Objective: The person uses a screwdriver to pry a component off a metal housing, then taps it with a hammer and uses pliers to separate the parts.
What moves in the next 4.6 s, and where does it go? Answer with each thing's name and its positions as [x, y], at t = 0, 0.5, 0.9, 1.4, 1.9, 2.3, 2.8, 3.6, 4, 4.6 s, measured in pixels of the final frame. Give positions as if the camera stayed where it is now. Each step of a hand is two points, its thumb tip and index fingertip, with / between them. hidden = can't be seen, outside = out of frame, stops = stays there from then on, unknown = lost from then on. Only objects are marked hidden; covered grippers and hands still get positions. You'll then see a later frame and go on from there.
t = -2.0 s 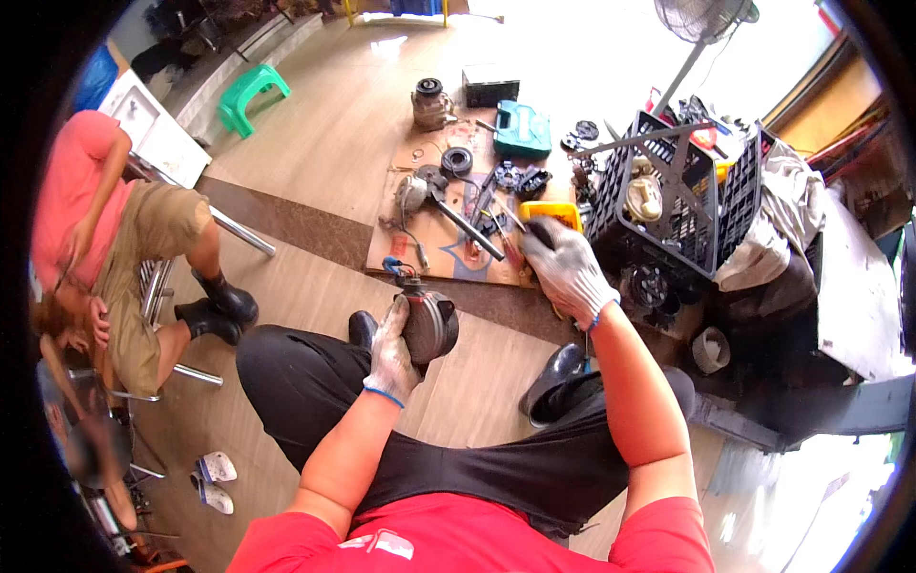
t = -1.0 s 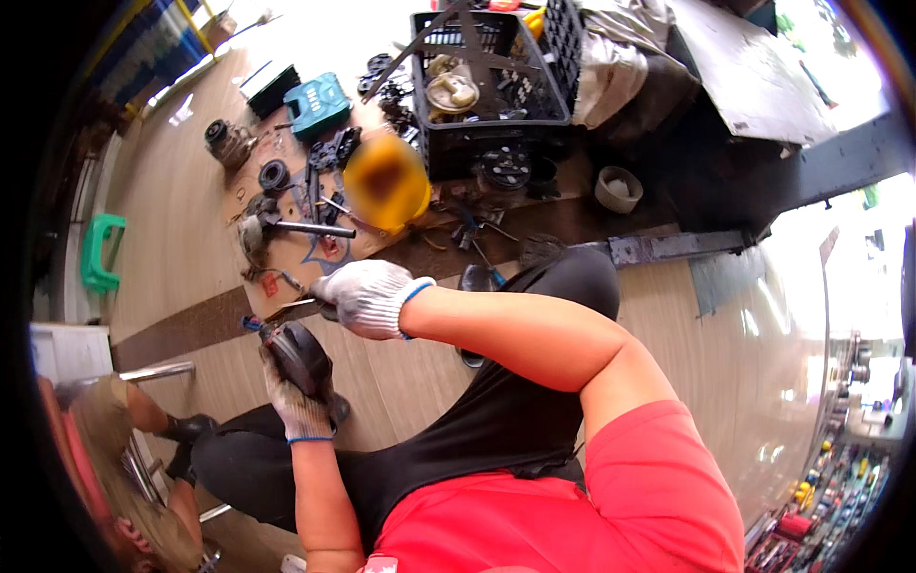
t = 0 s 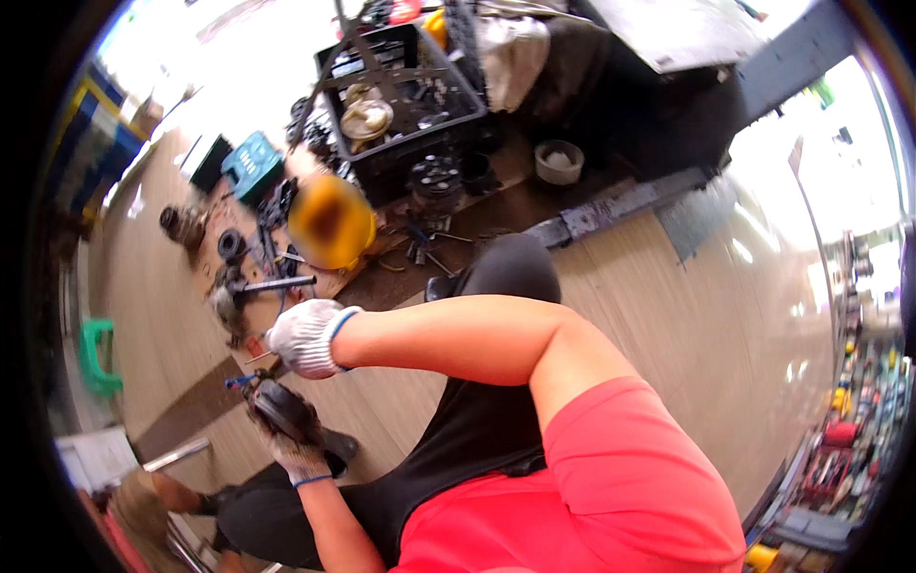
round black motor with blue cable: [282, 410] [268, 403] [186, 415] [201, 424] [211, 443] [206, 447] [223, 404] [225, 414] stops
thin screwdriver with black handle: [265, 354] [204, 359] [139, 363] [168, 373] [175, 386] [177, 402] [218, 395] [229, 380] [232, 376] [224, 382]
left hand: [247, 407]/[266, 386] [237, 396]/[250, 381] [161, 420]/[167, 390] [164, 426]/[173, 392] [175, 447]/[186, 415] [173, 455]/[182, 427] [186, 417]/[194, 383] [195, 409]/[198, 393] stops
right hand: [301, 353]/[296, 348] [382, 126]/[372, 133] [191, 367]/[167, 357] [219, 386]/[205, 369] [223, 393]/[203, 371] [218, 391]/[202, 378] [233, 402]/[214, 379] [248, 390]/[233, 367] [250, 375]/[223, 358] [245, 388]/[222, 371]

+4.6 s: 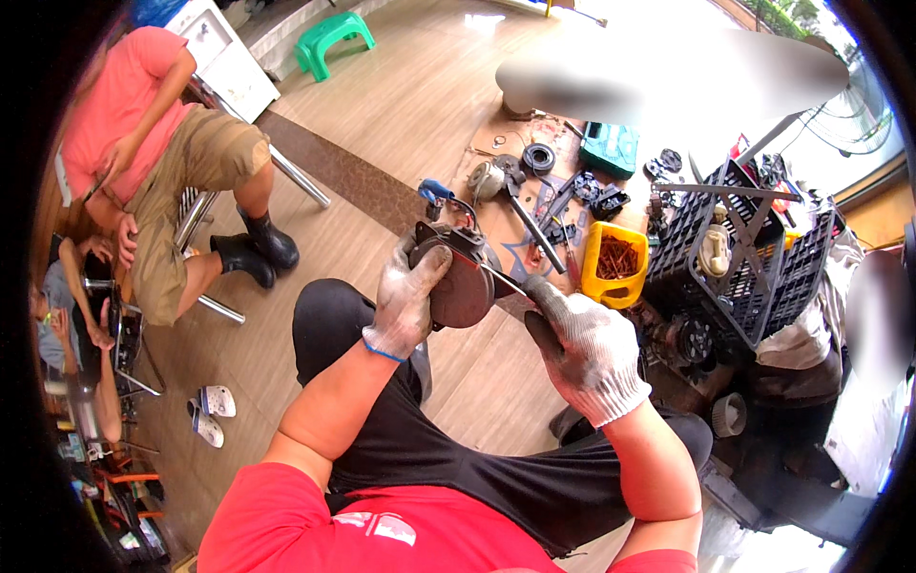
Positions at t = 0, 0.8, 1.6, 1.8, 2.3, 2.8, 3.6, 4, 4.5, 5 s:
round black motor with blue cable: [457, 282] [471, 270] [456, 269] [452, 277] [435, 301] [418, 322] [485, 289] [489, 280] [499, 282] [464, 255]
thin screwdriver with black handle: [520, 289] [519, 282] [515, 288] [505, 309] [525, 322] [503, 331] [541, 303] [534, 302] [538, 289] [541, 275]
left hand: [443, 243]/[449, 226] [475, 242]/[465, 226] [448, 238]/[445, 218] [425, 252]/[443, 225] [381, 254]/[452, 235] [400, 240]/[476, 277] [461, 245]/[470, 250] [473, 262]/[477, 251] [493, 293]/[483, 239] [483, 276]/[453, 222]
right hand: [529, 319]/[532, 284] [513, 290]/[520, 288] [507, 298]/[527, 289] [502, 332]/[521, 310] [524, 347]/[543, 325] [509, 355]/[530, 335] [530, 305]/[525, 314] [533, 286]/[524, 300] [533, 279]/[522, 270] [541, 297]/[548, 277]

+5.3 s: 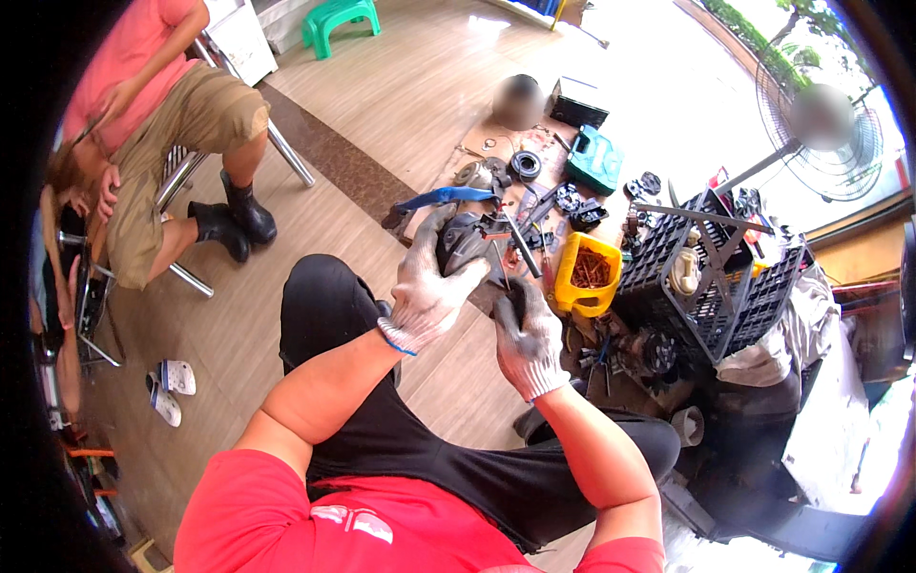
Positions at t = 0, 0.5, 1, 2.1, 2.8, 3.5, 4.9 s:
round black motor with blue cable: [464, 244] [483, 254] [483, 251] [479, 254] [479, 261] [468, 270] [482, 261]
thin screwdriver with black handle: [507, 284] [504, 262] [511, 257] [512, 257] [520, 261] [498, 269] [553, 255]
left hand: [481, 264]/[456, 214] [487, 252]/[473, 218] [496, 249]/[478, 217] [484, 263]/[471, 214] [486, 257]/[477, 222] [477, 257]/[473, 244] [492, 241]/[491, 233]
right hand: [500, 300]/[509, 279] [504, 281]/[509, 254] [507, 256]/[510, 234] [510, 271]/[508, 236] [516, 272]/[513, 251] [500, 277]/[503, 257] [522, 298]/[523, 289]

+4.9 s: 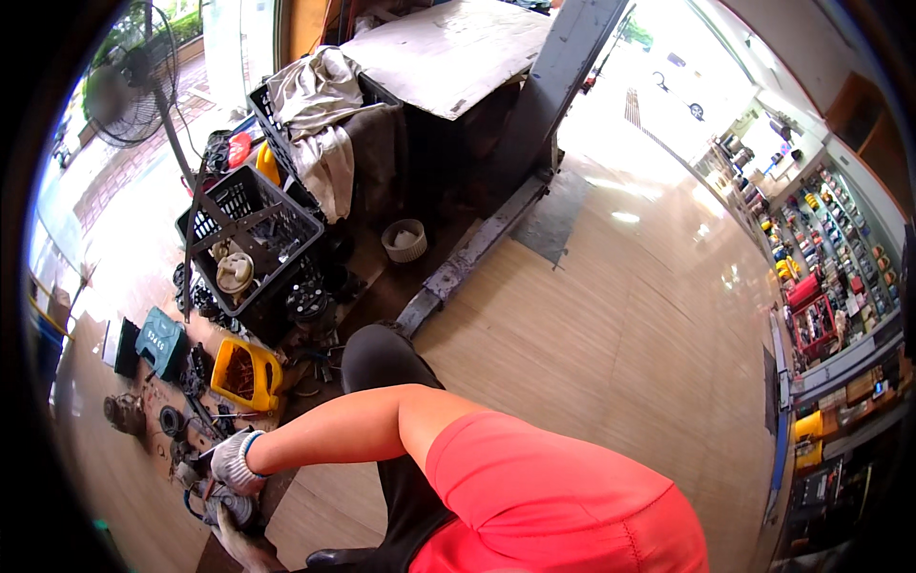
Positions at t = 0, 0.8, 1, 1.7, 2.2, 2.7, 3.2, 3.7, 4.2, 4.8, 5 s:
round black motor with blue cable: [233, 507] [218, 498] [217, 493] [233, 510] [225, 524] [226, 532] [223, 512] [227, 517] [235, 543] [244, 548] [240, 549]
thin screwdriver with black handle: [209, 454] [207, 451] [207, 444] [195, 471] [186, 479] [174, 506] [183, 502] [193, 498] [205, 493] [218, 524] [220, 523]
left hand: [213, 504]/[212, 496] [195, 510]/[200, 494] [192, 520]/[193, 498] [214, 517]/[218, 490] [192, 526]/[196, 499] [201, 533]/[200, 511] [201, 523]/[202, 484] [213, 548]/[210, 503] [207, 570]/[210, 522] outside/[216, 538] outside/[214, 539]
right hand: [248, 483]/[243, 477] [210, 462]/[209, 459] [205, 456]/[201, 447] [206, 485]/[206, 484] [204, 500]/[204, 499] [206, 515]/[205, 514] [190, 485]/[185, 483] [208, 492]/[195, 487] [219, 496]/[199, 488] [235, 521]/[213, 520] [236, 524]/[219, 520]

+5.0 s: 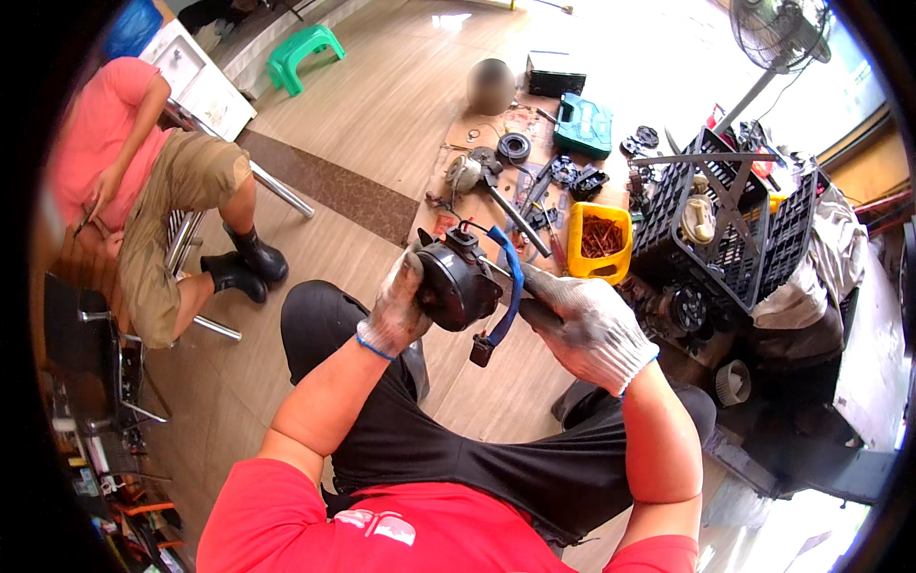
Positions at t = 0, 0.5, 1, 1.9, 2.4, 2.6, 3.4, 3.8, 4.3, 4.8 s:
round black motor with blue cable: [455, 284] [458, 296] [459, 291] [452, 293] [455, 296] [453, 296] [456, 283] [454, 283] [425, 287] [440, 284]
thin screwdriver with black handle: [512, 279] [513, 294] [515, 279] [519, 283] [514, 287] [512, 288] [523, 290] [521, 285] [499, 296] [500, 290]
left hand: [406, 257]/[450, 239] [430, 284]/[454, 249] [421, 278]/[450, 241] [413, 276]/[446, 243] [415, 282]/[449, 248] [414, 280]/[448, 246] [418, 254]/[445, 247] [420, 256]/[441, 249] [385, 258]/[420, 247] [404, 251]/[431, 251]
right hand: [524, 308]/[514, 277] [516, 317]/[502, 295] [526, 282]/[523, 261] [534, 299]/[534, 288] [519, 306]/[517, 288] [517, 303]/[513, 289] [507, 287]/[504, 267] [503, 283]/[505, 276] [481, 298]/[485, 282] [487, 290]/[484, 282]

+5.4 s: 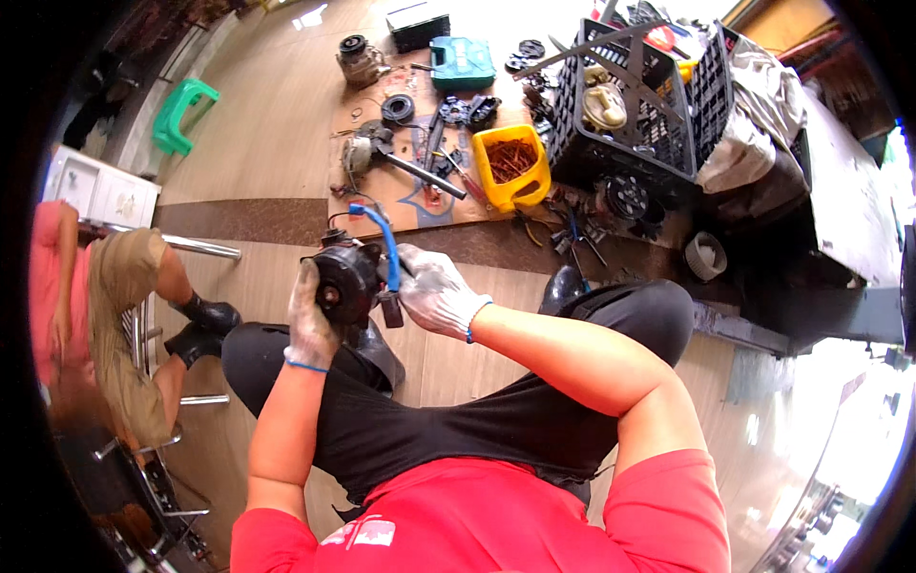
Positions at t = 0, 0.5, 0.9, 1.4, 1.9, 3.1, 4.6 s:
round black motor with blue cable: [345, 282] [354, 333] [360, 317] [358, 311] [370, 312] [345, 298] [345, 298]
thin screwdriver with black handle: [401, 264] [409, 328] [416, 309] [408, 300] [424, 284] hidden hidden
left hand: [303, 258]/[340, 251] [306, 311]/[351, 298] [320, 293]/[358, 283] [317, 288]/[353, 282] [334, 294]/[353, 280] [313, 284]/[330, 271] [308, 289]/[325, 270]
right hand: [388, 267]/[388, 267] [387, 334]/[391, 324] [395, 313]/[395, 308] [390, 308]/[391, 306] [414, 308]/[416, 299] [571, 278]/[577, 281] [473, 289]/[461, 258]

